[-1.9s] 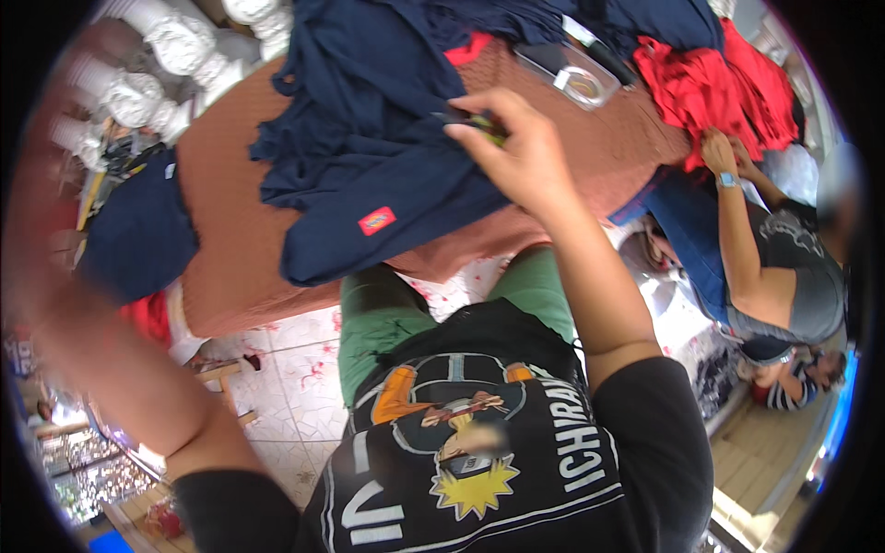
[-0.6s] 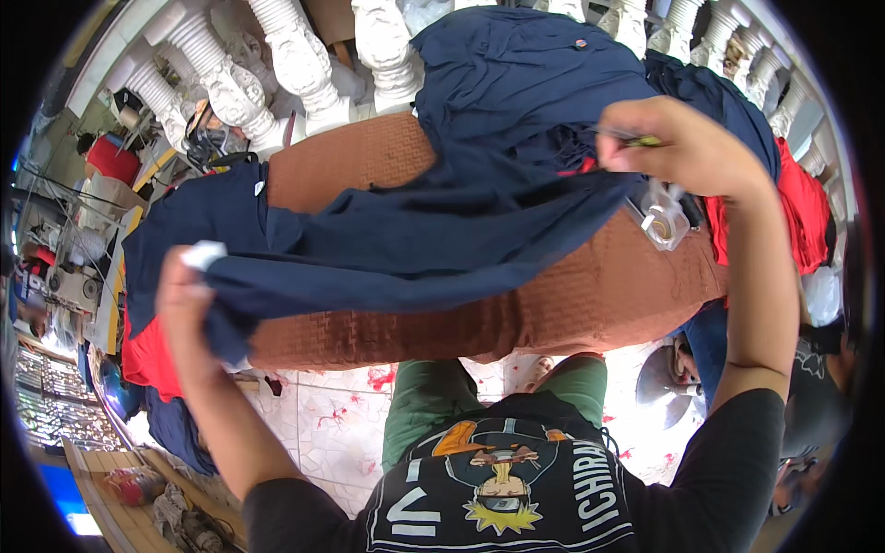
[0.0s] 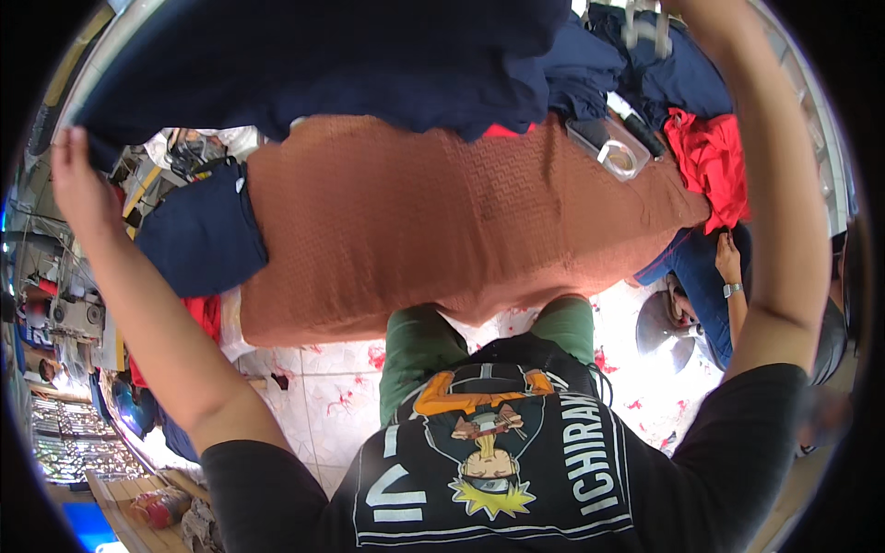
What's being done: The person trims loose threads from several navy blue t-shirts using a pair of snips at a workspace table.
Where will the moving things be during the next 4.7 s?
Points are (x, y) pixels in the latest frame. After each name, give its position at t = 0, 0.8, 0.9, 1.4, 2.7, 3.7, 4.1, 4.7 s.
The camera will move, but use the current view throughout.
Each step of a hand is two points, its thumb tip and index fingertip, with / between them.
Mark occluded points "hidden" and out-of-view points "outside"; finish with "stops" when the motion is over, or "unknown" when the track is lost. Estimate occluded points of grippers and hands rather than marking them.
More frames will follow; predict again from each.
navy blue t-shirt with logo: (339, 58) (416, 201) (424, 207) (426, 216) (406, 226) (426, 224) stops
thread snips: (564, 143) (576, 218) (549, 227) (601, 281) (532, 256) (570, 267) (559, 258) (560, 251)
left hand: (84, 132)/(83, 123) (489, 239)/(494, 225) (499, 248)/(500, 221) (508, 294)/(506, 287) (509, 259)/(509, 249) (511, 293)/(506, 281) (526, 268)/(525, 249) (518, 252)/(516, 250)
right hand: outside (566, 231)/(555, 226) (530, 241)/(527, 233) (578, 302)/(571, 296) (525, 262)/(527, 252) (546, 277)/(548, 265) (542, 263)/(540, 252) (554, 256)/(550, 243)

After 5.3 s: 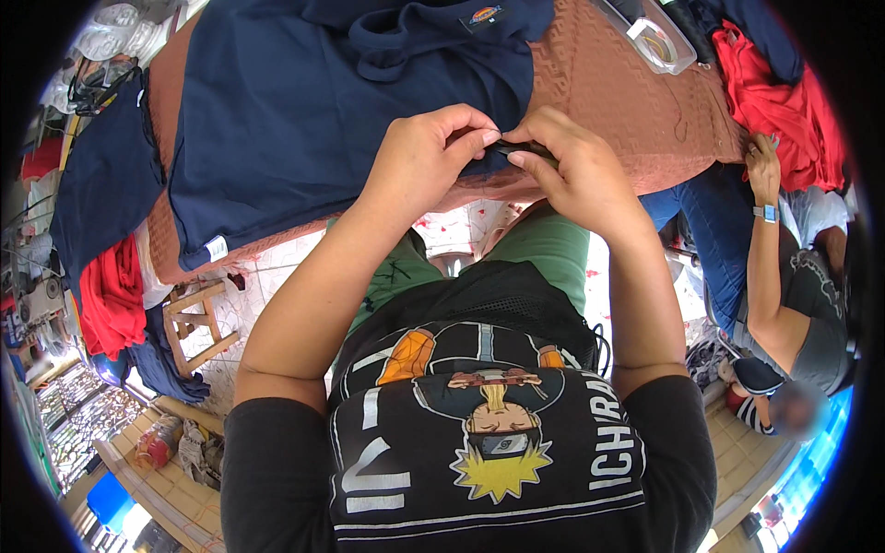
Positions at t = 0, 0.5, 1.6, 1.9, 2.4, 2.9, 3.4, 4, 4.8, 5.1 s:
navy blue t-shirt with logo: (336, 104) (336, 101) (334, 106) (334, 106) (335, 95) (333, 103) (327, 120) stops
thread snips: (526, 149) (551, 164) (533, 148) (525, 153) (697, 80) (493, 154) (494, 176) (480, 176) (477, 176) (508, 151)
left hand: (487, 139)/(488, 134) (493, 188)/(475, 141) (487, 142)/(483, 138) (486, 144)/(483, 138) (429, 167)/(419, 168) (444, 177)/(426, 156) (428, 210)/(431, 195) (435, 211)/(439, 196) (435, 211)/(438, 198) (434, 200)/(437, 186)
right hand: (520, 155)/(519, 139) (527, 172)/(523, 145) (519, 161)/(525, 145) (511, 162)/(517, 149) (686, 98)/(681, 83) (488, 174)/(482, 145) (494, 188)/(480, 163) (484, 186)/(474, 165) (480, 186)/(469, 165) (491, 164)/(483, 148)

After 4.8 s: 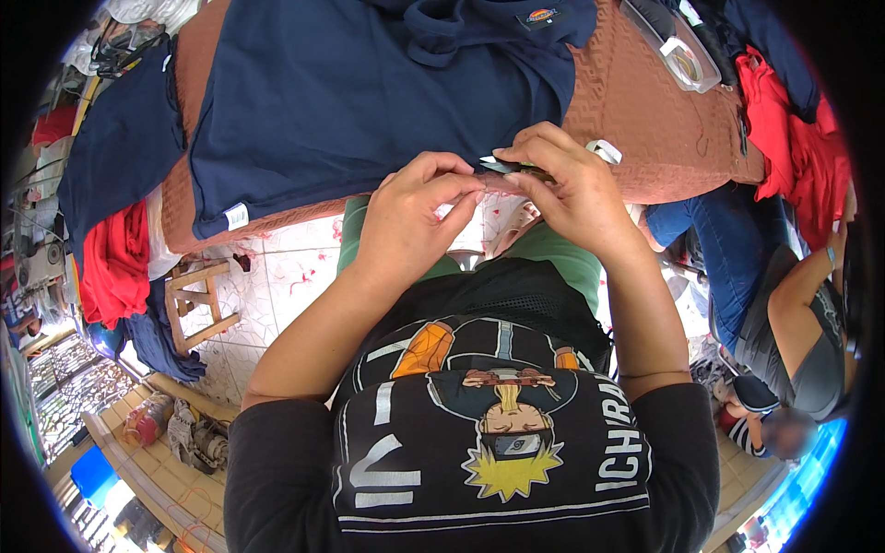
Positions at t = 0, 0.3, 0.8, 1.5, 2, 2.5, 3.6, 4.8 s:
navy blue t-shirt with logo: (369, 91) (369, 89) (372, 81) (402, 42) (388, 78) (385, 85) (354, 32) (387, 66)
thread snips: (514, 167) (548, 146) (527, 138) (736, 50) (672, 114) (659, 120) (576, 106) (587, 3)
left hand: (469, 199)/(473, 186) (471, 186)/(475, 173) (445, 100)/(467, 105) (466, 143)/(489, 138) (477, 186)/(467, 163) (448, 213)/(426, 201) (478, 65)/(493, 53) outside
right hand: (516, 177)/(507, 156) (531, 156)/(525, 139) (514, 148)/(508, 126) (746, 74)/(736, 39) (656, 124)/(650, 98) (644, 128)/(643, 103) (541, 102)/(556, 112) (572, 21)/outside

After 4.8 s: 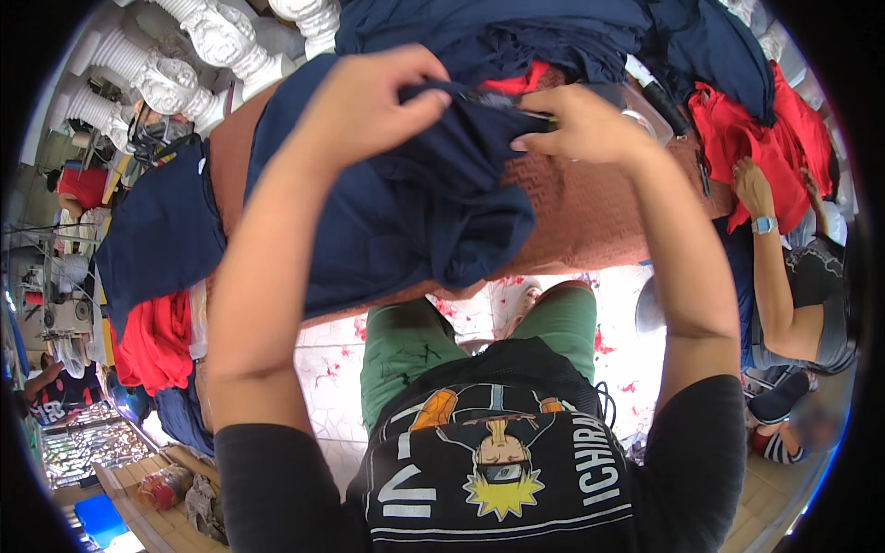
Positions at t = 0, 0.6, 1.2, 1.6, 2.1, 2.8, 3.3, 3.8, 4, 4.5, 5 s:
navy blue t-shirt with logo: (394, 200) (405, 175) (407, 220) (487, 159) (388, 129) (391, 208) (404, 208) (398, 212) (398, 213) (399, 168) (394, 211)
thread snips: (539, 118) (595, 0) (768, 52) (700, 39) (722, 58) (573, 202) (555, 219) (543, 218) (545, 222) (556, 196) (538, 227)
left hand: (437, 105)/(434, 89) (423, 8)/(448, 27) (490, 136)/(468, 106) (442, 259)/(410, 215) (267, 117)/(188, 74) (499, 220)/(503, 204) (521, 223)/(520, 210) (505, 214)/(503, 209) (505, 211)/(507, 206) (477, 238)/(474, 227) (471, 244)/(474, 234)
right hand: (529, 139)/(525, 112) outside outside outside/(684, 11) (696, 19)/(696, 41) (549, 203)/(544, 191) (531, 217)/(536, 207) (535, 225)/(536, 211) (534, 225)/(536, 215) (535, 205)/(540, 191) (512, 234)/(507, 216)

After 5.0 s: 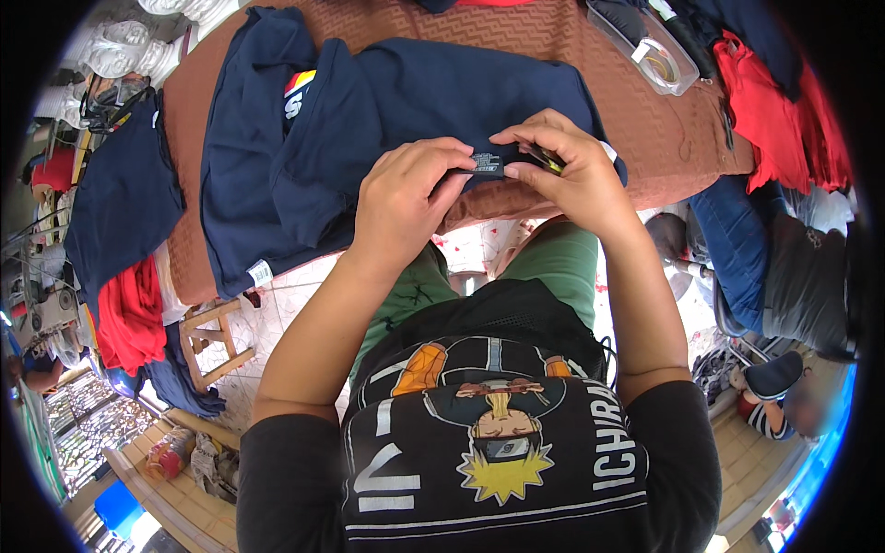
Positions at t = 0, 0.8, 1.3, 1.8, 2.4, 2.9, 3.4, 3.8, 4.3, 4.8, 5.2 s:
navy blue t-shirt with logo: (357, 138) (336, 154) (368, 141) (370, 134) (365, 137) (358, 142) (348, 151) (360, 160) (359, 117) (333, 168) (340, 164)
thread snips: (542, 156) (566, 130) (565, 174) (575, 155) (567, 154) (538, 143) (534, 154) (531, 156) (656, 92) (518, 165) (531, 152)
left hand: (458, 174)/(462, 163) (292, 142)/(268, 142) (340, 144)/(321, 131) (482, 158)/(479, 147) (482, 136)/(481, 139) (486, 131)/(483, 130) (489, 150)/(487, 148) (302, 179)/(313, 194) (411, 180)/(399, 136) (446, 154)/(469, 127) (470, 177)/(480, 160)
right hand: (510, 163)/(504, 141) (525, 135)/(517, 116) (557, 176)/(547, 157) (542, 155)/(542, 143) (547, 162)/(542, 138) (527, 156)/(523, 139) (525, 163)/(522, 144) (516, 175)/(516, 139) (601, 90)/(604, 68) (485, 171)/(501, 157) (494, 160)/(498, 179)

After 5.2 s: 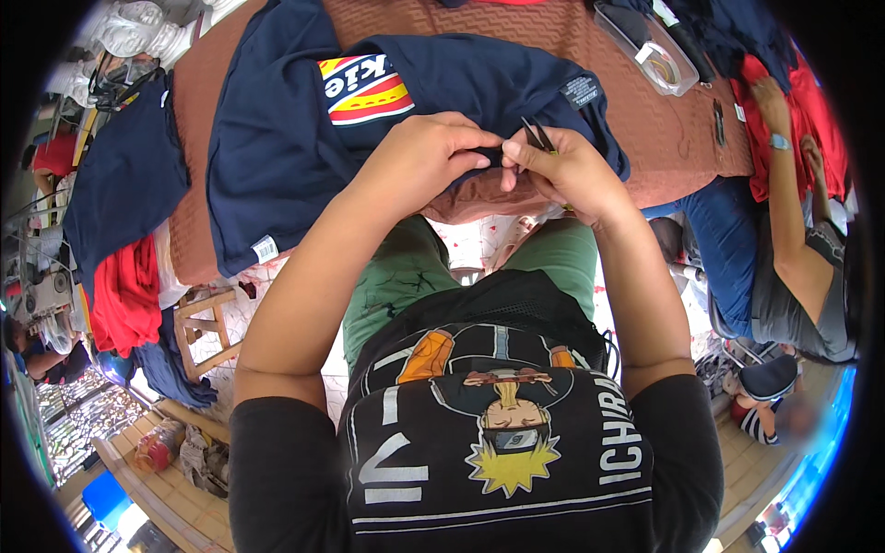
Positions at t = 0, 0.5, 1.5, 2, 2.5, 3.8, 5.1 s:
navy blue t-shirt with logo: (357, 138) (358, 139) (355, 139) (353, 140) (355, 140) (339, 133) (339, 136)
thread snips: (539, 140) (566, 121) (523, 134) (521, 159) (517, 156) (548, 129) (544, 144)
left hand: (479, 162)/(490, 146) (487, 142)/(467, 145) (493, 150)/(476, 152) (491, 145)/(478, 145) (490, 140)/(478, 143) (428, 147)/(447, 120) (491, 147)/(487, 138)
right hand: (504, 146)/(507, 165) (526, 127)/(516, 124) (499, 143)/(511, 131) (506, 172)/(511, 152) (503, 169)/(510, 153) (506, 131)/(505, 133) (499, 134)/(504, 116)

